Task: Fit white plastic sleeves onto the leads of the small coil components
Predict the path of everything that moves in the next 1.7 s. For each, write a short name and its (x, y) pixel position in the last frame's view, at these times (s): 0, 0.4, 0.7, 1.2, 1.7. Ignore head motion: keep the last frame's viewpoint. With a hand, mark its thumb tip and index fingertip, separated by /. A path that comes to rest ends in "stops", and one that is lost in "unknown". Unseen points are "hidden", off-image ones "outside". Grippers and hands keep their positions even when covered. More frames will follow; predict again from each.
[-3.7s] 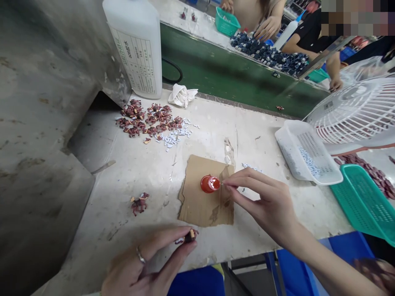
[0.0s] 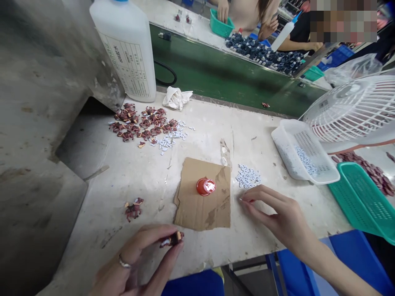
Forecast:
small brown coil component: hidden hidden (180, 234) (191, 234) (197, 235)
tiny white plastic sleeve: (240, 200) (216, 187) (214, 187) (216, 209) (202, 231)
right hand: (248, 203)/(243, 204) (226, 189)/(217, 189) (223, 188)/(214, 189) (224, 208)/(216, 210) (210, 234)/(200, 236)

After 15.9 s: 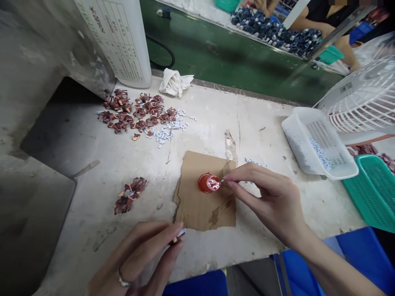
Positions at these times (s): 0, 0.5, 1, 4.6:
tiny white plastic sleeve: (222, 181) (243, 182) (262, 193) hidden
right hand: (232, 182)/(225, 183) (250, 187)/(247, 186) (267, 200)/(265, 199) (232, 185)/(228, 185)

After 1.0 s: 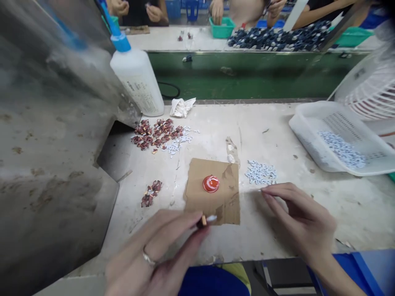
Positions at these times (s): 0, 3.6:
right hand: (267, 198)/(262, 195) (227, 183)/(223, 182)

